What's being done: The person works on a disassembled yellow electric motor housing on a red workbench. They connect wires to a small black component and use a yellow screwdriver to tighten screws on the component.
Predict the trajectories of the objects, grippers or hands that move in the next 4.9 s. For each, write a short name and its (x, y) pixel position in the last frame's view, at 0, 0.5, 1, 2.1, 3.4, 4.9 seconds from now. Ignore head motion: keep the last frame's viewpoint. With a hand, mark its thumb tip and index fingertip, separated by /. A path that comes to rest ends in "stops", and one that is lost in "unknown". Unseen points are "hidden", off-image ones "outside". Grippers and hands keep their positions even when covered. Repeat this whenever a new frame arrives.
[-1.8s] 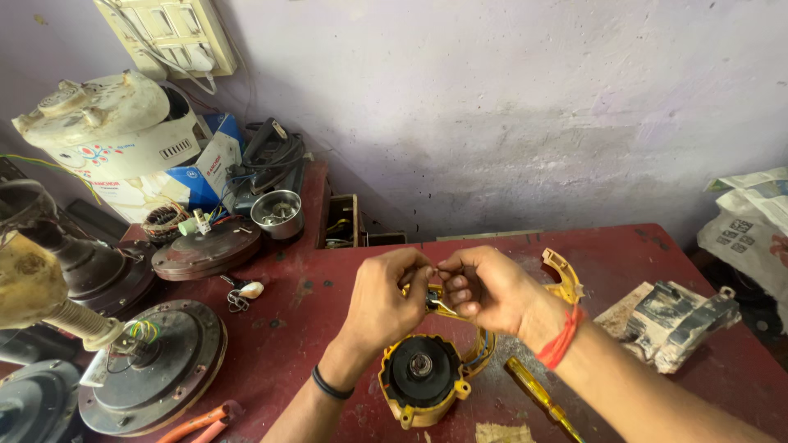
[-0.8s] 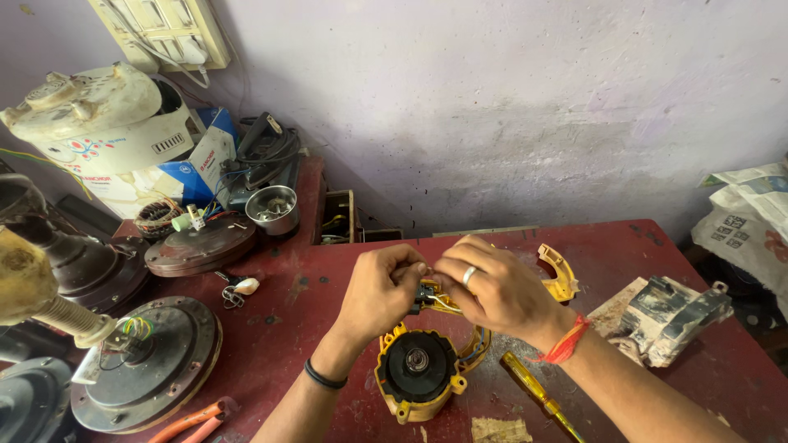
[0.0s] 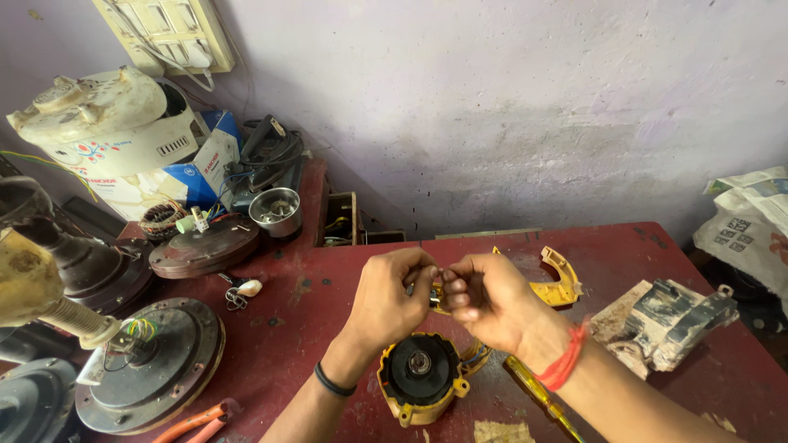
short thin copper wire: (441, 271) (433, 271) (429, 259) (447, 266) (449, 267) hidden
left hand: (426, 269)/(427, 270) (421, 266)/(422, 269) (421, 258)/(422, 264) (440, 267)/(448, 280) (440, 267)/(446, 283) (391, 293)/(401, 281)
right hand: (442, 279)/(436, 274) (455, 279)/(444, 268) (457, 272)/(455, 255) (466, 260)/(455, 259) (461, 259)/(453, 259) (451, 289)/(434, 278)

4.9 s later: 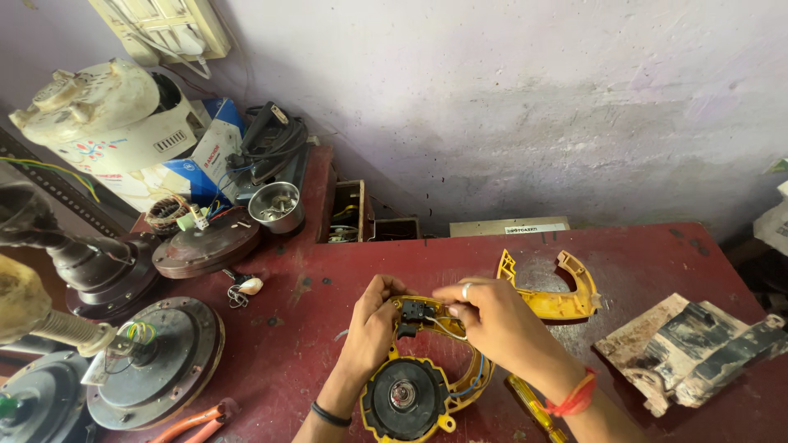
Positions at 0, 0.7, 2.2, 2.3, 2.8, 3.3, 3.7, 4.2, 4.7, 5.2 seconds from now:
yellow motor housing: (419, 379) (416, 383) (411, 388) (409, 393) (412, 384) stops
short thin copper wire: hidden hidden (475, 314) (476, 326) (491, 327) (515, 325) (491, 305) (453, 309) stops
left hand: (391, 304)/(402, 291) (370, 297)/(382, 277) (375, 321)/(398, 316) (377, 325)/(401, 321) (367, 318)/(390, 305) (272, 352)/(275, 336) (377, 327)/(375, 311) (374, 316)/(375, 313) stops
right hand: (454, 306)/(436, 292) (443, 306)/(423, 286) (480, 327)/(477, 321) (489, 338)/(481, 329) (503, 339)/(496, 335) (519, 339)/(512, 334) (497, 316)/(495, 304) (465, 315)/(464, 309) stops

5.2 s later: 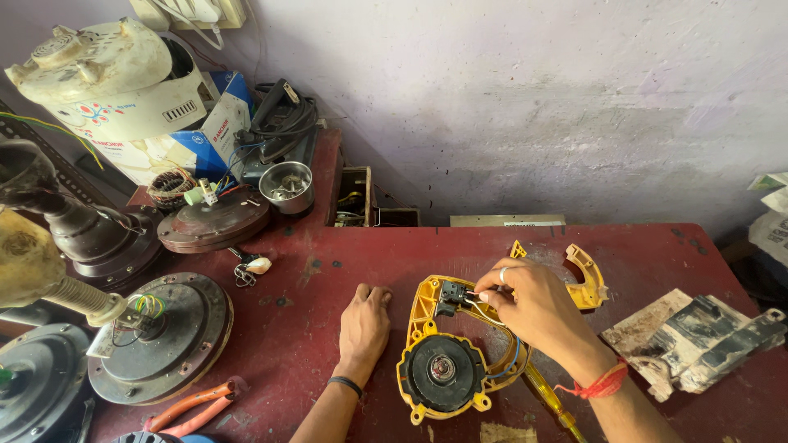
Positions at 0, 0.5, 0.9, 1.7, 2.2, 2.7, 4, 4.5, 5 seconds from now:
yellow motor housing: (452, 354) (452, 354) (452, 354) (452, 354) (460, 363) (408, 351) (399, 357) (405, 358) (411, 359)
short thin copper wire: (473, 293) (473, 292) (473, 291) (467, 290) (483, 285) (469, 275) (427, 284) (430, 287) (438, 287)
left hand: (385, 296)/(386, 294) (385, 294)/(386, 294) (385, 295)/(387, 295) (389, 296)/(388, 294) (433, 272)/(434, 286) (398, 268)/(408, 289) (399, 271)/(413, 289) (403, 273)/(417, 292) (409, 272)/(419, 295)
right hand: (484, 295)/(479, 289) (483, 292)/(482, 288) (483, 292)/(482, 288) (476, 289)/(476, 289) (494, 290)/(494, 291) (486, 286)/(481, 277) (436, 277)/(435, 275) (439, 277)/(440, 277) (447, 279)/(448, 279)

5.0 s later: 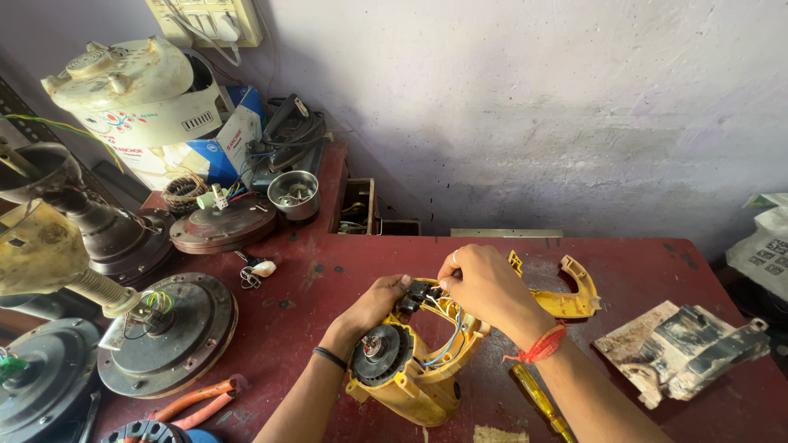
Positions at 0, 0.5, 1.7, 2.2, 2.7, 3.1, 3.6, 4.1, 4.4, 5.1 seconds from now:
yellow motor housing: (409, 353) (410, 355) (452, 356) stops
short thin copper wire: (436, 287) (438, 287) (450, 292) (459, 285) (447, 289) (447, 290) (449, 287) stops
left hand: (409, 275)/(419, 298) (410, 275)/(421, 297) (413, 280)/(416, 298) (361, 321)/(362, 312) (378, 322)/(372, 302) (390, 312)/(390, 306) (409, 272)/(408, 271) (444, 282)/(442, 278) (438, 280)/(434, 279) (435, 280)/(434, 275)
right hand: (445, 279)/(446, 280) (449, 279)/(448, 278) (454, 288)/(455, 284) (469, 289)/(465, 277) (458, 289)/(461, 286) stops

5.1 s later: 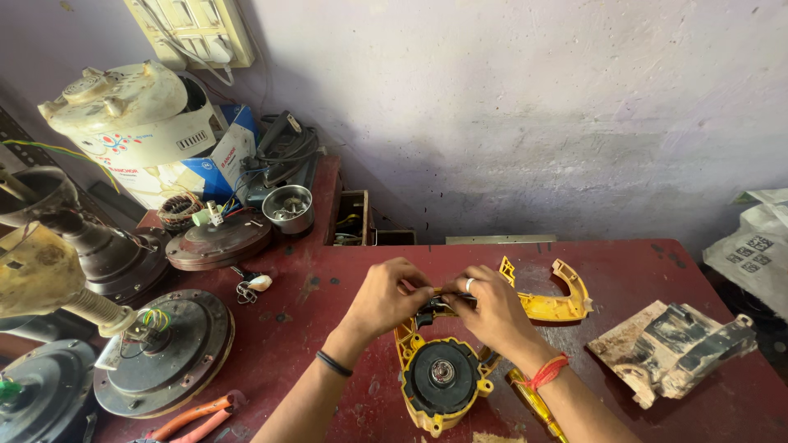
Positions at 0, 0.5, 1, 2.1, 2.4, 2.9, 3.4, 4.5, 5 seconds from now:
yellow screwdriver: (536, 406) (536, 406) (536, 406) (536, 406) (536, 406) (536, 406) (536, 406) (582, 351) (455, 239)
left hand: (427, 288)/(425, 283) (426, 292)/(427, 287) (427, 294)/(426, 289) (430, 294)/(432, 289) (427, 291)/(432, 274) (429, 291)/(430, 272) (424, 305)/(436, 286) (429, 312)/(431, 276) (438, 310)/(436, 284)
right hand: (446, 300)/(448, 291) (446, 300)/(448, 290) (447, 300)/(447, 291) (447, 300)/(446, 289) (448, 299)/(447, 288) (447, 298)/(446, 288) (455, 297)/(450, 283) (561, 313)/(572, 311) (455, 231)/(466, 202)

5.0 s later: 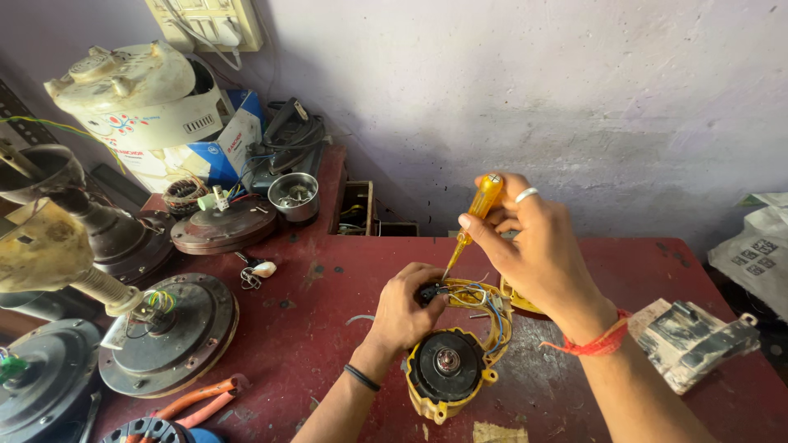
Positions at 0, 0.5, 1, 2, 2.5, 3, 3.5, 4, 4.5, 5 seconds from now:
yellow screwdriver: (472, 223) (466, 223) (464, 220) (446, 223) (442, 226) (442, 227) (448, 230) (443, 228) (446, 230) (439, 229)
right hand: (467, 218)/(480, 190) (459, 218)/(477, 198) (453, 214)/(473, 195) (450, 195)/(445, 161) (443, 195)/(444, 171) (445, 199)/(440, 169) (440, 199)/(443, 169) (444, 199)/(435, 167) (435, 201)/(438, 173) (437, 200)/(432, 173)

